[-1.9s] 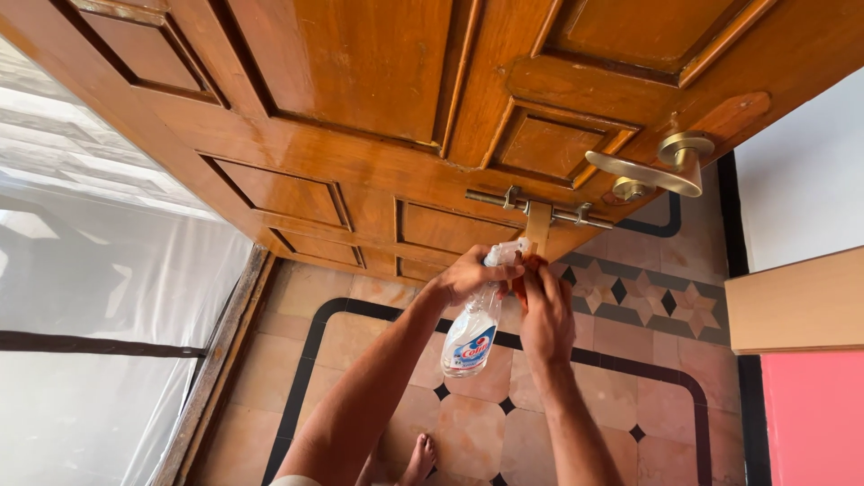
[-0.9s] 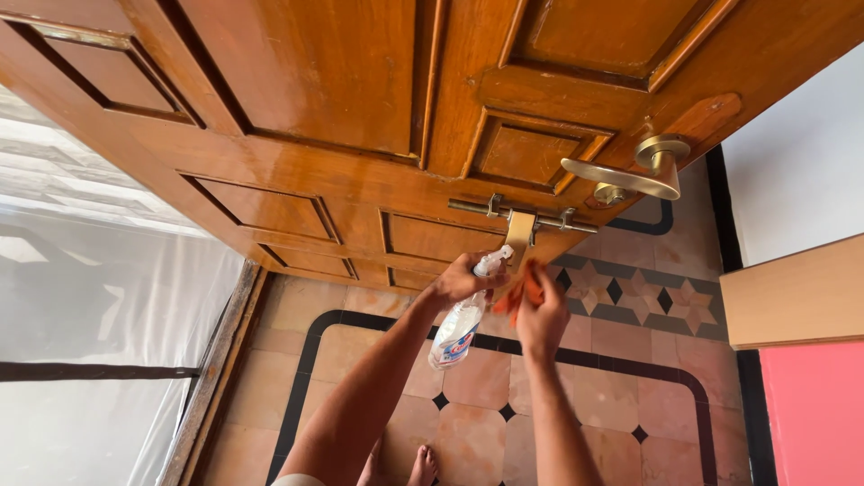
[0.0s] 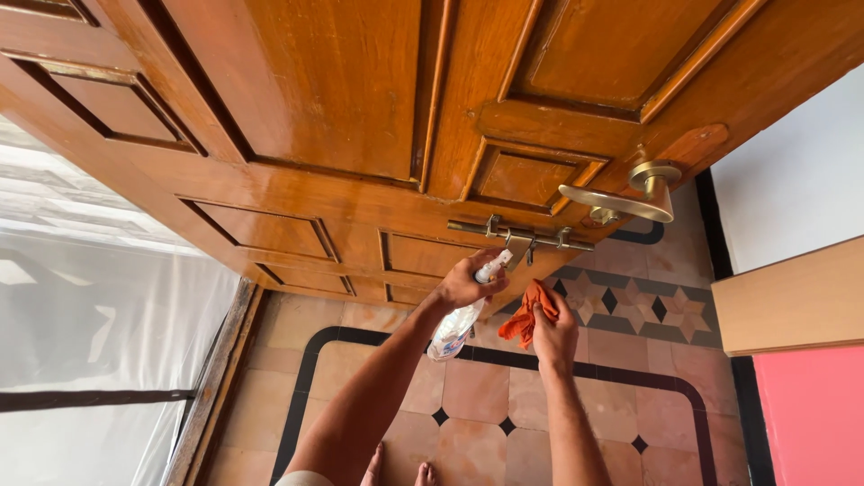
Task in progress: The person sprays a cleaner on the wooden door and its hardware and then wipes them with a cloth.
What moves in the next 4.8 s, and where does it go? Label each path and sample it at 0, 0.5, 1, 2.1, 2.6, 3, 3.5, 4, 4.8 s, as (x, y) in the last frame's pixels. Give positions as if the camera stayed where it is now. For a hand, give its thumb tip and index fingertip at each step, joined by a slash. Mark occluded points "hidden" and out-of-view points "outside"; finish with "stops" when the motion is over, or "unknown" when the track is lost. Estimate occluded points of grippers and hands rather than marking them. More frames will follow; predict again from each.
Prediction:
clear spray bottle: (459, 319) (456, 324) (452, 340) (434, 336) (409, 321) (381, 324) (397, 330) (390, 293) (366, 284)
orange cloth: (528, 313) (538, 281) (535, 298) (542, 251) (502, 179) (489, 165) (525, 248) (477, 232) (445, 228)
metal sliding door bolt with hasp: (520, 238) (525, 245) (526, 244) (516, 230) (498, 235) (498, 235) (498, 235) (514, 237) (480, 223)
left hand: (506, 282)/(502, 278) (505, 289)/(507, 252) (497, 303)/(499, 275) (481, 294)/(480, 276) (454, 265)/(455, 258) (425, 260)/(423, 257) (442, 265)/(438, 262) (438, 246)/(437, 236) (425, 251)/(433, 228)
right hand: (536, 303)/(542, 287) (540, 283)/(542, 256) (548, 290)/(553, 276) (542, 253)/(544, 232) (506, 176)/(514, 153) (498, 180)/(493, 143) (529, 256)/(535, 223) (479, 254)/(480, 217) (430, 251)/(440, 220)

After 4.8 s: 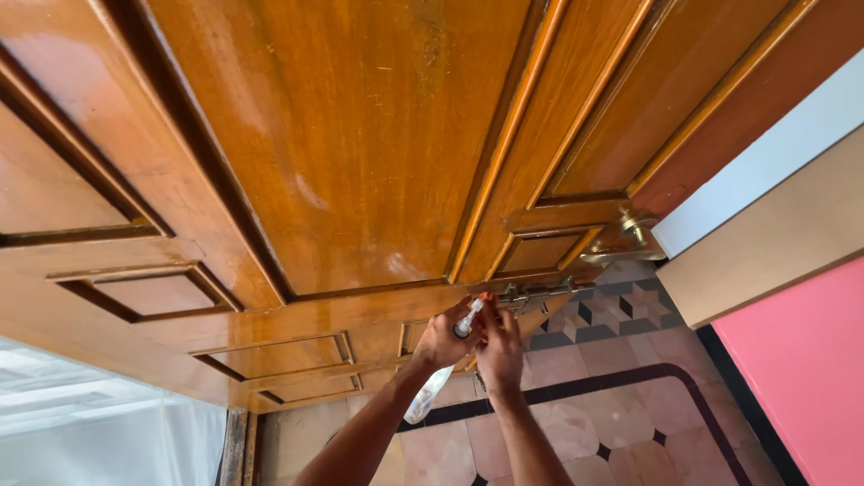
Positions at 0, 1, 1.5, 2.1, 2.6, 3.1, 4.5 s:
clear spray bottle: (433, 382) (422, 383) (437, 378) (461, 378) (476, 360) (512, 353) (532, 367)
orange cloth: (486, 302) (491, 305) (486, 314) (480, 290) (557, 289) (557, 283) (570, 283)
metal sliding door bolt with hasp: (532, 294) (530, 291) (531, 291) (541, 284) (546, 286) (549, 283) (562, 287)
left hand: (478, 330)/(475, 305) (467, 326)/(466, 297) (476, 321)/(471, 316) (484, 312)/(474, 304) (505, 313)/(495, 301) (542, 317)/(532, 306) (556, 310)/(543, 276)
right hand: (477, 326)/(483, 298) (489, 320)/(495, 292) (487, 315)/(490, 286) (473, 308)/(479, 281) (554, 299)/(567, 266) (572, 303)/(561, 276) (581, 302)/(569, 272)

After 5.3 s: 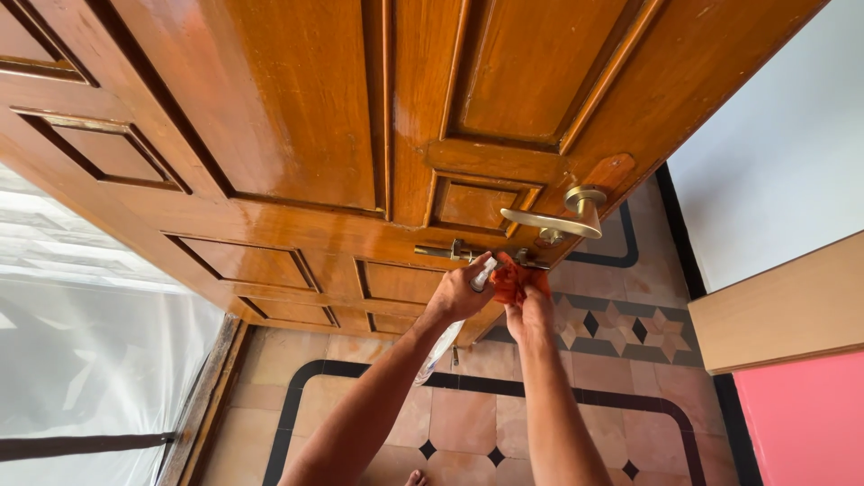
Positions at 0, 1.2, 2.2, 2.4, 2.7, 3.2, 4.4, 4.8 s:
clear spray bottle: (445, 336) (419, 357) (434, 356) (427, 348) (433, 348) (437, 357) (431, 354) (433, 351)
orange cloth: (513, 279) (487, 293) (480, 330) (476, 337) (473, 333) (477, 282) (500, 347) (515, 341)
metal sliding door bolt with hasp: (475, 255) (484, 260) (484, 271) (480, 266) stops
left hand: (491, 285)/(489, 249) (462, 310)/(458, 298) (469, 306)/(467, 303) (467, 298)/(463, 294) (467, 296)/(464, 291) (471, 303)/(470, 301) (474, 306)/(470, 305) (471, 303)/(468, 283)
right hand: (524, 283)/(530, 259) (500, 286)/(502, 270) (493, 310)/(485, 293) (488, 326)/(485, 311) (492, 317)/(488, 299) (482, 296)/(477, 263) (509, 343)/(523, 319) (524, 339)/(525, 326)

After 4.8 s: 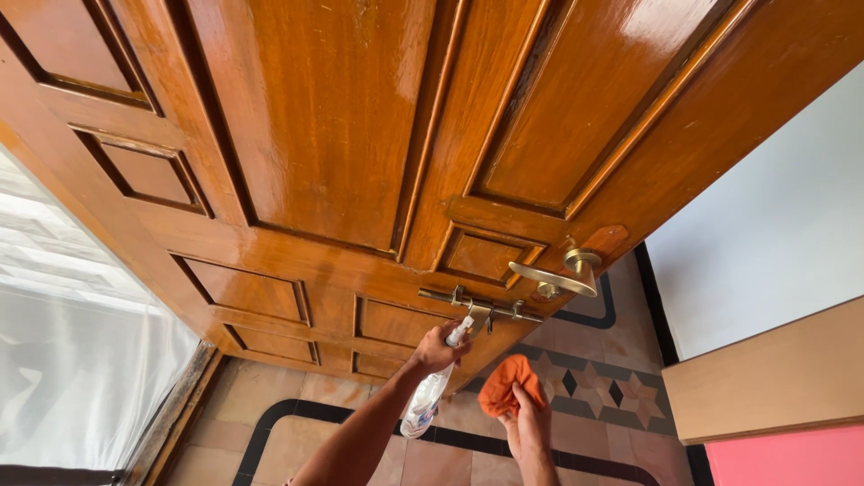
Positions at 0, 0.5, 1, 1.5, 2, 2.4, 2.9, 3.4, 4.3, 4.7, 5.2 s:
clear spray bottle: (429, 389) (399, 386) (394, 369) (376, 354) (354, 341) (343, 338) (339, 334) (337, 336) (351, 358) (361, 355) (334, 340)
orange cloth: (509, 386) (477, 309) (522, 308) (440, 299) (460, 304) (459, 306) (454, 304) (434, 295) (455, 321) (490, 225) (425, 258)
metal sliding door bolt with hasp: (481, 306) (466, 297) (479, 305) (490, 307) (492, 309) (487, 310) (492, 313) (483, 303) (495, 314) stops
left hand: (471, 344)/(468, 324) (440, 336)/(435, 321) (441, 325)/(435, 322) (425, 313)/(426, 305) (403, 304)/(403, 303) (396, 303)/(395, 302) (394, 303)/(393, 301) (389, 301)/(390, 298) (398, 306)/(388, 309) (406, 286)/(396, 292) (383, 276)/(375, 281)
right hand: (519, 385)/(520, 372) (480, 310)/(476, 291) (523, 320)/(536, 295) (439, 299)/(445, 282) (458, 298)/(472, 295) (460, 309)/(467, 301) (456, 319)/(459, 298) (437, 306)/(441, 289) (474, 309)/(465, 302) (485, 234)/(502, 207) (437, 274)/(431, 248)

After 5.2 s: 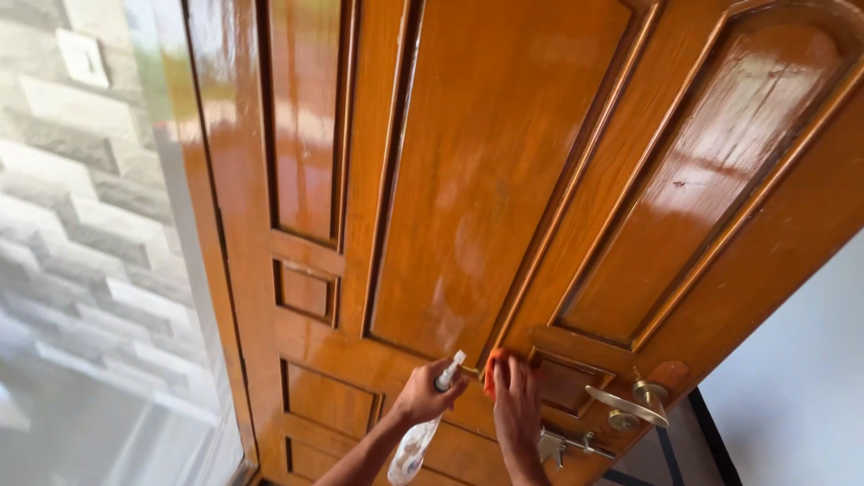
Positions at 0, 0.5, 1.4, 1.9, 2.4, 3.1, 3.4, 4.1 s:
clear spray bottle: (420, 435) (391, 411) (382, 422) (417, 399) (440, 408) (439, 413) (439, 416) (456, 409)
orange cloth: (493, 370) (503, 327) (487, 402) (529, 303) (499, 363) (502, 366) (505, 388) (545, 367)
left hand: (467, 380)/(457, 384) (448, 361)/(435, 365) (440, 379)/(432, 382) (474, 348)/(465, 344) (487, 351)/(479, 342) (486, 361)/(476, 364) (486, 363)/(473, 368) (507, 356)/(492, 358)
right hand: (502, 386)/(499, 361) (508, 351)/(512, 311) (504, 398)/(508, 386) (531, 308)/(547, 289) (507, 369)/(504, 348) (506, 379)/(511, 349) (506, 398)/(508, 374) (553, 360)/(548, 349)

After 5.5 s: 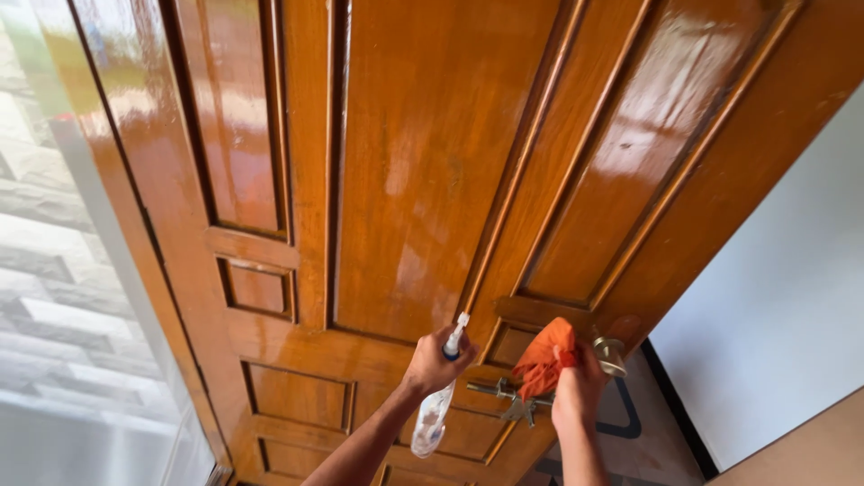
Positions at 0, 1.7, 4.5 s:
clear spray bottle: (436, 404) (413, 332) (375, 130)
orange cloth: (545, 358) hidden (528, 206)
left hand: (478, 351)/(462, 348) (457, 278)/(446, 278) outside/(395, 23)

